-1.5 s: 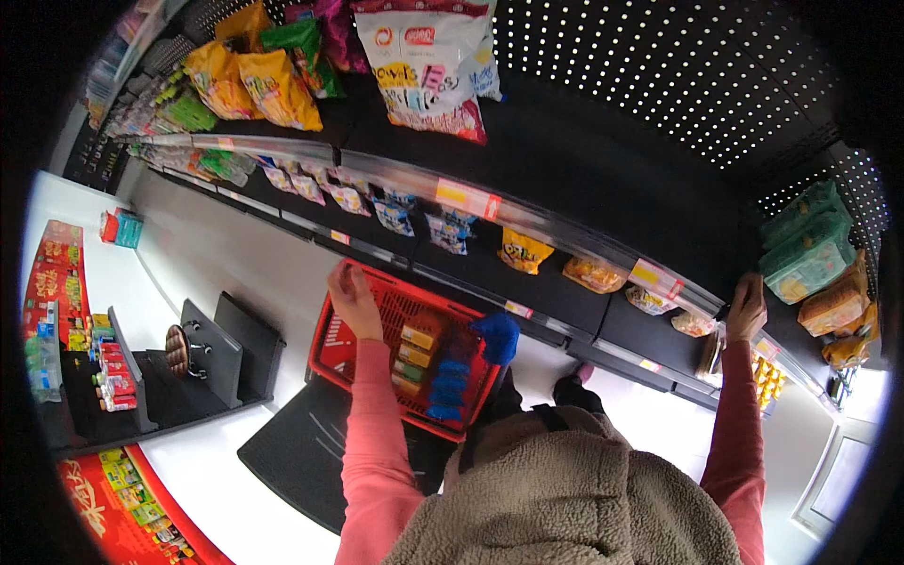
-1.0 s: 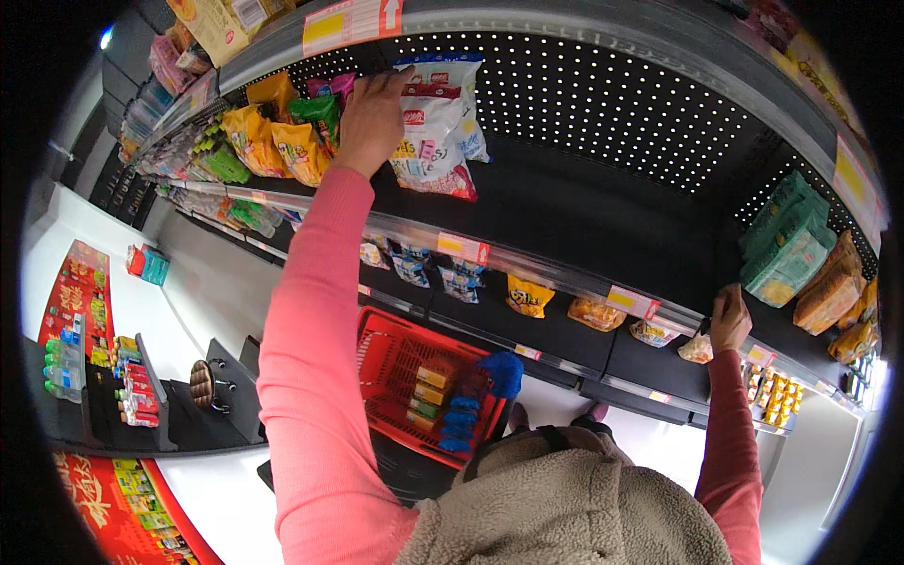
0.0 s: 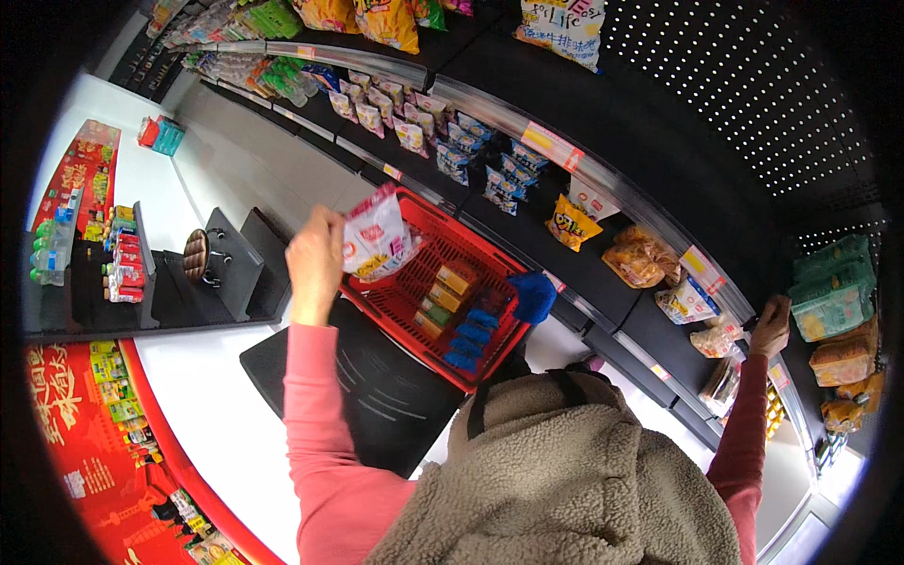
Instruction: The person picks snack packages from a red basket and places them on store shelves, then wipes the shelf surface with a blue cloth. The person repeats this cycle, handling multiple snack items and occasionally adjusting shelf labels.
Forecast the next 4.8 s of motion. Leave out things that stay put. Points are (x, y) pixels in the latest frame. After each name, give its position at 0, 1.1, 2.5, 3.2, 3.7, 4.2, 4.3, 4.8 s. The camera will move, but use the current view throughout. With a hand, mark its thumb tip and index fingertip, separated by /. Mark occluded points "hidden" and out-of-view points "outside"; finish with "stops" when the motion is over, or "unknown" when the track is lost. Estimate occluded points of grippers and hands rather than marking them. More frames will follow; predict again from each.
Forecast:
white snack bag with red trim: (376, 236) (401, 264) stops
white snack bag with blue trim: (562, 23) (562, 23) (562, 13) (423, 85) (390, 269) (414, 278) (414, 278) (421, 275)
left hand: (339, 220)/(332, 221) (370, 254)/(366, 247) outside (332, 53)/(327, 53) (355, 271)/(351, 270) (390, 281)/(387, 281) (394, 282)/(391, 282) (407, 280)/(404, 273)
right hand: (773, 298)/(776, 294) (785, 314)/(788, 310) (766, 306)/(767, 309) (775, 305)/(777, 303) (782, 306)/(785, 302) stops

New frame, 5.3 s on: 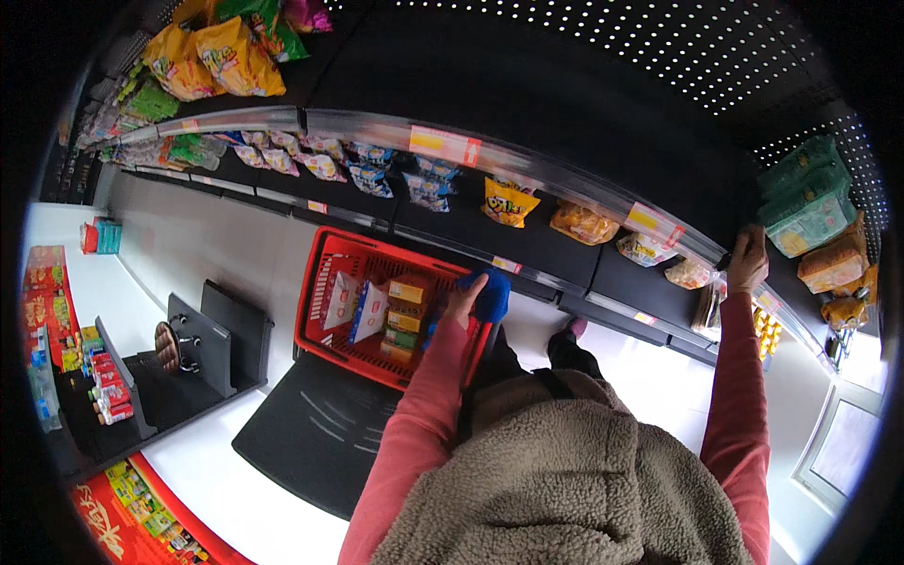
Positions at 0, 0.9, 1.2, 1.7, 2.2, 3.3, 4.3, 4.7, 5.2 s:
blue cloth: (489, 294) (498, 106) (507, 111) (466, 106) (344, 90) (757, 244) (702, 151) (540, 76) (392, 62)
left hand: (487, 285)/(474, 279) (438, 161)/(457, 128) (452, 151)/(470, 121) (472, 151)/(482, 107) (341, 123)/(351, 83) (685, 243)/(701, 215) (663, 142)/(667, 112) (521, 72)/(509, 54) (378, 52)/(360, 43)
right hand: (745, 229)/(747, 226) (733, 227)/(735, 227) (734, 227)/(737, 228) (736, 230)/(740, 226) (736, 237)/(741, 230) (738, 241)/(740, 228) (705, 357)/(706, 347) (679, 373)/(675, 370) (659, 379)/(658, 373)

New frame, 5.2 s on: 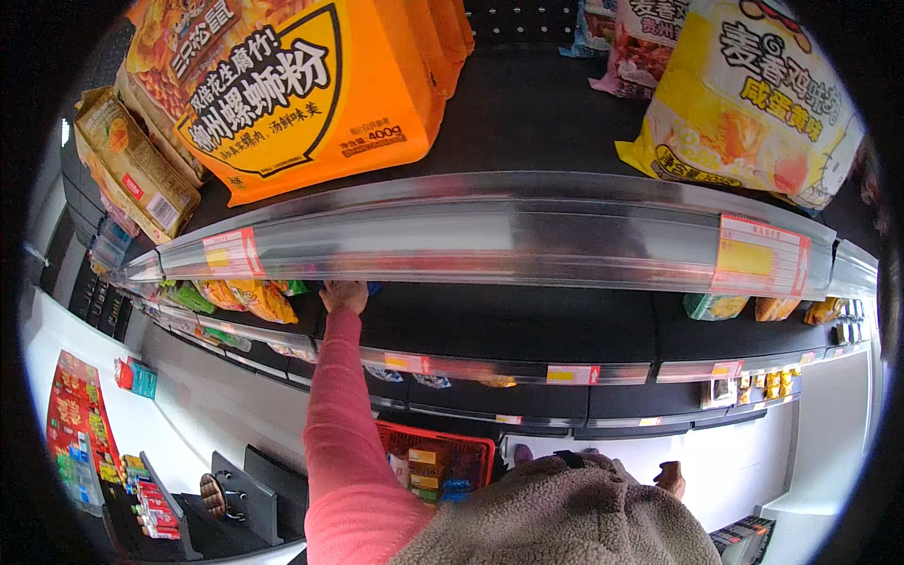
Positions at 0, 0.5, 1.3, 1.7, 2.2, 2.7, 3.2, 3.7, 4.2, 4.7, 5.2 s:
blue cloth: (367, 288) (401, 296) (610, 307) hidden hidden hidden hidden hidden hidden hidden hidden
left hand: (359, 273)/(344, 264) (407, 292)/(389, 286) (610, 297)/(610, 288) (616, 171)/(610, 156) (624, 220)/(620, 212) (544, 253)/(540, 246) (411, 257)/(407, 251) (341, 277)/(336, 274) (470, 246)/(463, 236) (603, 241)/(600, 227) (518, 227)/(514, 212)
right hand: (664, 472)/(662, 467) (658, 454)/(655, 455) (672, 459)/(670, 458) (672, 471)/(670, 470) (668, 473)/(665, 471) (664, 468)/(659, 469) (651, 465)/(649, 467) (644, 472)/(642, 471) (643, 468)/(641, 469) (651, 474)/(647, 477) (650, 465)/(647, 467)

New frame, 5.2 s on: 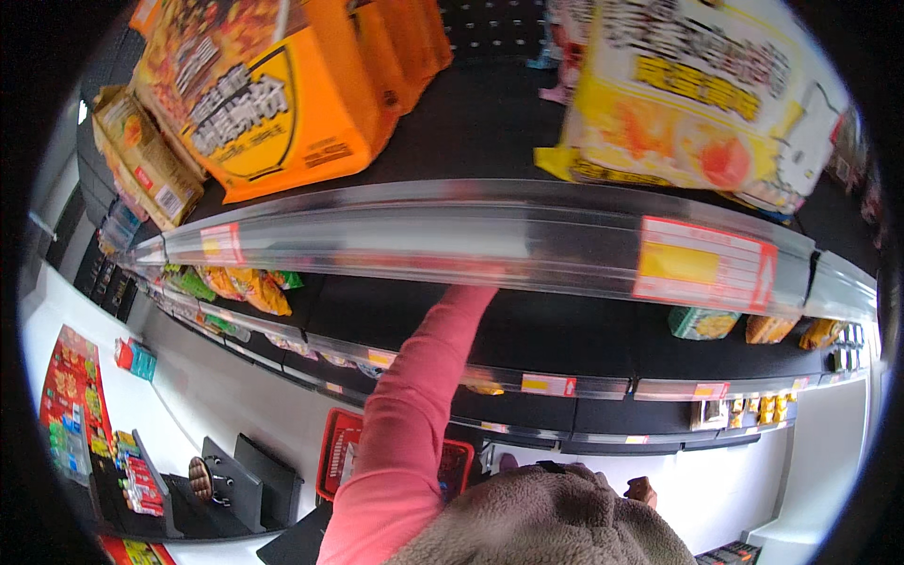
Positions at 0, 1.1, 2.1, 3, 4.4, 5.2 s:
blue cloth: hidden hidden (326, 295) (460, 443) (449, 438) (449, 438)
left hand: (509, 236)/(506, 222) (358, 238)/(348, 231) (325, 309)/(324, 310) (416, 435)/(441, 412) (428, 455)/(424, 448) (452, 476)/(447, 489)
right hand: (632, 483)/(629, 485) (631, 481)/(631, 486) (618, 481)/(617, 483) (564, 453)/(550, 455) (482, 443)/(487, 442) (536, 473)/(538, 475)

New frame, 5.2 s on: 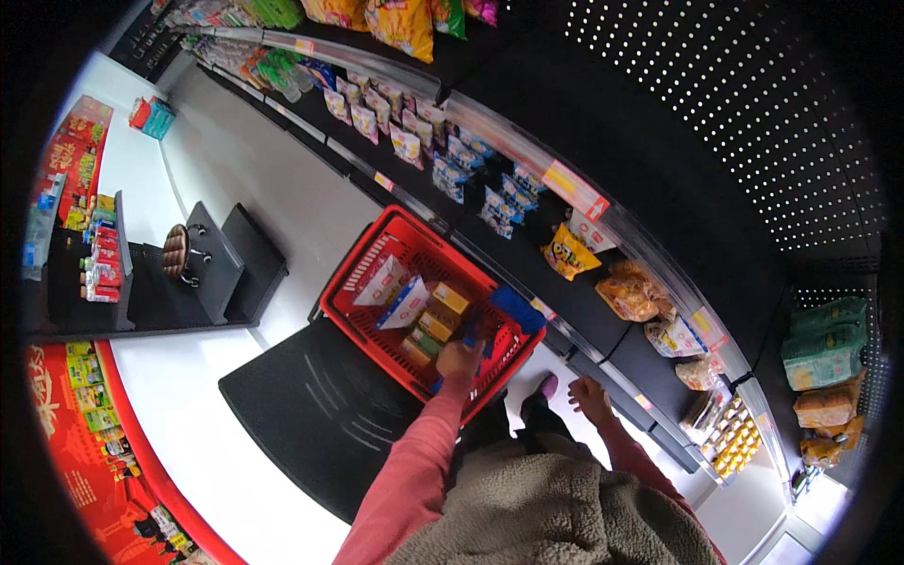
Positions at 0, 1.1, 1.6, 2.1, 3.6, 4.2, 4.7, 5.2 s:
blue cookie pack: (470, 339) (502, 382) (667, 413) (806, 314) (809, 267) stops
left hand: (484, 344)/(468, 354) (482, 381)/(488, 374) (643, 391)/(657, 378) (750, 309)/(765, 265) (706, 279)/(715, 261) (474, 346)/(455, 332) (465, 345)/(455, 345) (463, 361)/(462, 375)
right hand: (570, 386)/(569, 387) (520, 379)/(535, 324) (590, 402)/(605, 366) (775, 319)/(779, 300) (776, 296)/(783, 287) (682, 370)/(684, 361) (653, 408)/(653, 400) (641, 418)/(641, 412)

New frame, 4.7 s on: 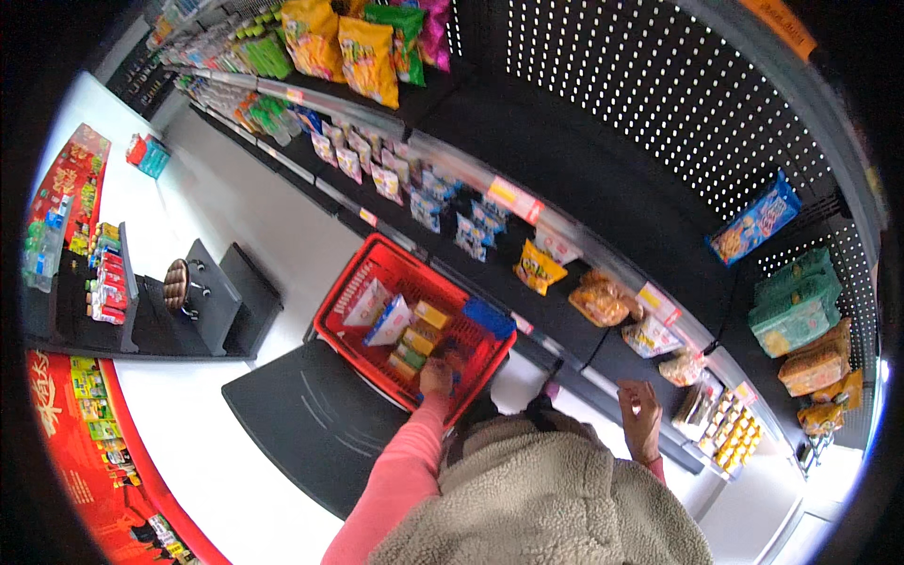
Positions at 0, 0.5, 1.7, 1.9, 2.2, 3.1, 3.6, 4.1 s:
blue cookie pack: (453, 376) (445, 373) (611, 341) (707, 327) (777, 302) (734, 274) (736, 264) (756, 242)
left hand: (448, 360)/(440, 362) (448, 375)/(448, 389) (527, 337)/(531, 329) (638, 303)/(649, 295) (751, 262)/(753, 255) (696, 244)/(700, 224) (703, 246)/(706, 228) (578, 279)/(586, 255)
right hand: (623, 391)/(623, 384) (613, 402)/(613, 397) (579, 367)/(595, 324) (627, 345)/(651, 301) (705, 307)/(719, 288) (734, 245)/(741, 242) (735, 249)/(739, 247) (724, 312)/(729, 302)

